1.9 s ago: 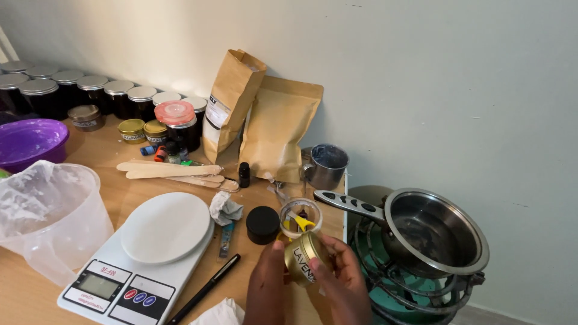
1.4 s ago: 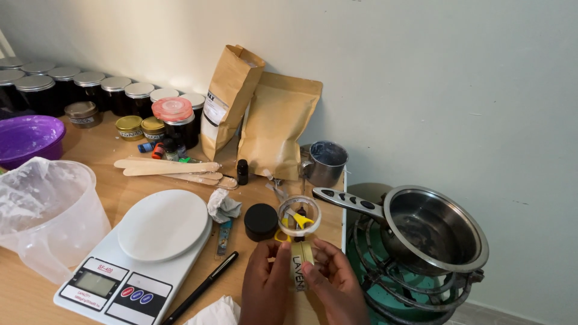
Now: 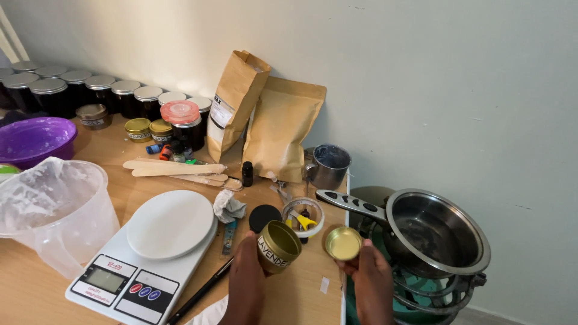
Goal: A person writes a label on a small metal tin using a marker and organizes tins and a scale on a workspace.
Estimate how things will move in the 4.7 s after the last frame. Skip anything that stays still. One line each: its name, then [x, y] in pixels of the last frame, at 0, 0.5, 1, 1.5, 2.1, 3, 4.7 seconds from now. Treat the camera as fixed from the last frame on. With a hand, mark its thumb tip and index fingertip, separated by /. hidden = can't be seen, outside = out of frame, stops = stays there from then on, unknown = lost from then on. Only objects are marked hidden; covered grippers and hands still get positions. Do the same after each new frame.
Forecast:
gold lavender tin: [278, 247] [290, 250] [305, 259] [307, 264] stops
gold tin lid: [343, 244] [328, 236] stops
left hand: [249, 234]/[269, 242] [261, 249]/[282, 240] [277, 248]/[279, 240] [254, 232]/[264, 229] [243, 227]/[255, 233] [260, 232]/[272, 254] [274, 238]/[281, 258]
right hand: [368, 241]/[349, 241] [344, 254]/[349, 235] [343, 268]/[330, 253] [325, 284]/[324, 285] outside outside outside

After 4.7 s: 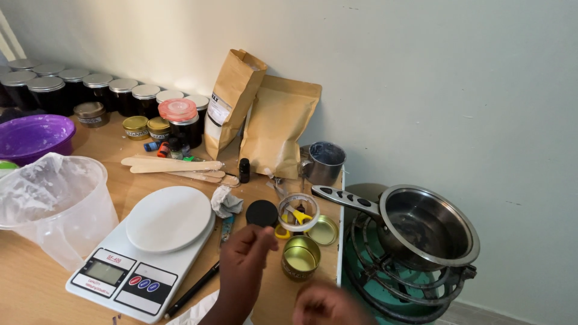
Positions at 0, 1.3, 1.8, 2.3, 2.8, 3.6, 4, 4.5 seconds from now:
small white sticker scrap: hidden [313, 272] [317, 269] [311, 279] [291, 265] [307, 274] [316, 279] [265, 218]
left hand: [270, 230]/[277, 249] [318, 272]/[312, 274] [313, 269]/[314, 269] [313, 280]/[310, 281] [290, 249]/[295, 262] [305, 275]/[294, 283] [314, 291]/[319, 284] [261, 220]/[264, 219]
right hand: [294, 319]/[298, 314] [318, 280]/[317, 274] [319, 277]/[316, 270] [307, 283]/[310, 289] [291, 286]/[295, 255] [301, 278]/[303, 280] [326, 281]/[325, 273] outside

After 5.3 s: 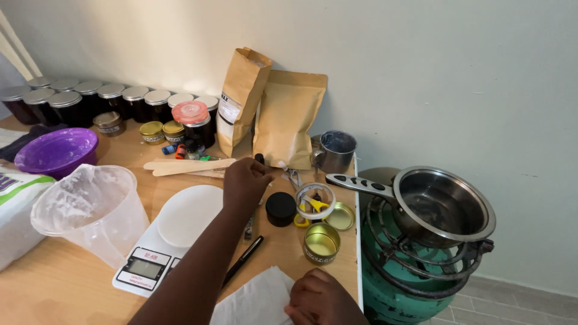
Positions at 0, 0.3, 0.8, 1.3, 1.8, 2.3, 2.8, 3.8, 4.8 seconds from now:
gold lavender tin: [322, 244] [322, 244] [322, 244] [321, 242] [319, 239] [317, 242] [344, 242] [323, 212] [316, 186]
small black jar: [281, 209] [283, 206] [278, 198] [272, 187] [266, 177] stops
clear tape roll: [315, 200] [315, 200] [315, 200] [315, 200] [310, 204] [292, 199] [284, 197] [274, 199] [270, 197]
yellow-handled scissors: [310, 211] [310, 211] [310, 211] [310, 211] [318, 207] [313, 207] [325, 212] [282, 204] [277, 201]
left hand: [270, 178]/[265, 175] [295, 226]/[275, 183] [279, 211]/[272, 180] [286, 195]/[293, 188] [310, 214]/[311, 220] [287, 215]/[280, 217] [325, 222]/[327, 205] [274, 210]/[282, 200] [270, 208]/[275, 201]
right hand: [284, 310]/[292, 309] [319, 271]/[329, 256] [335, 261]/[348, 243] [315, 259]/[341, 231] [310, 253]/[335, 227] [306, 254]/[333, 228] [329, 250]/[365, 236] [315, 223]/[336, 209] [291, 238]/[291, 247]

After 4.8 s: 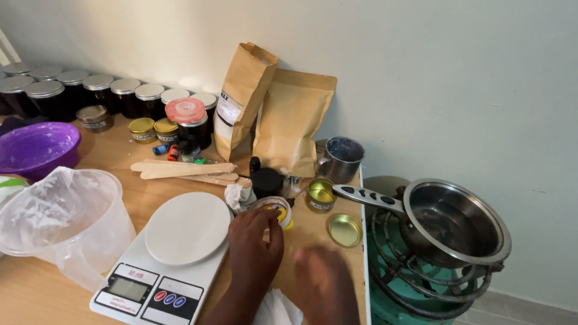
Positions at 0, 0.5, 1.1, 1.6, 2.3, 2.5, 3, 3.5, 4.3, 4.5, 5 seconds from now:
clear tape roll: [275, 211] [279, 229] stops
yellow-handled scissors: [284, 219] [285, 257] stops
white paper towel: [278, 309] [303, 298] [315, 269] [304, 275] [309, 287] stops
black marker pen: hidden hidden hidden [252, 273] [279, 319] [298, 275] [319, 258] [313, 251] [312, 254] [314, 249] [311, 254]
white digital kitchen scale: [168, 259] [168, 259] [168, 259] [168, 259] [168, 259] [168, 259] [169, 261] [196, 283] [219, 290] [215, 288] [205, 292]
translucent plastic measuring jug: [70, 223] [70, 223] [70, 223] [70, 223] [70, 223] [70, 223] [70, 223] [70, 223] [70, 223] [70, 223] [61, 215]
left hand: [273, 224]/[280, 216] [299, 230]/[308, 219] [283, 269]/[283, 231] [260, 282]/[251, 285] [299, 289]/[304, 292] [259, 265]/[281, 262] [213, 258]/[186, 235] [241, 277]/[216, 258] [242, 278]/[231, 230] [226, 265]/[218, 226] [75, 236]/[54, 255]
right hand: [297, 259]/[296, 267] [321, 283]/[333, 270] [298, 302]/[296, 272] [292, 295]/[292, 277] [313, 302]/[294, 274] [312, 293]/[310, 273] [309, 282]/[317, 278] [306, 285]/[306, 266] [314, 284]/[309, 263] stops

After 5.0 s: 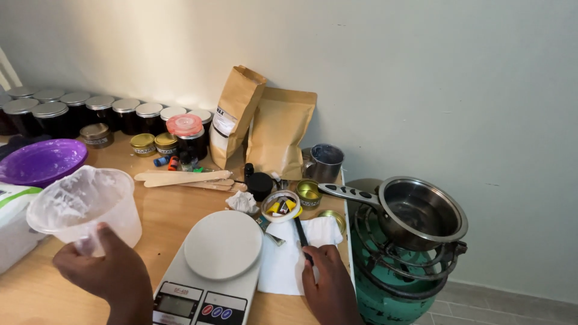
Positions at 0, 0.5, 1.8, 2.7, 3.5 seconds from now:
white digital kitchen scale: [213, 274] [213, 274] [218, 275] [225, 276] [226, 277]
translucent plastic measuring jug: [88, 211] [216, 216] [232, 221] stops
left hand: [101, 229]/[83, 245] [157, 218]/[163, 207] [163, 232]/[173, 231] [174, 211]/[210, 224] [171, 209]/[202, 220]
right hand: [307, 263]/[305, 248] [309, 266]/[304, 251] [291, 262]/[288, 249] [262, 262]/[276, 239] [267, 256]/[275, 237]

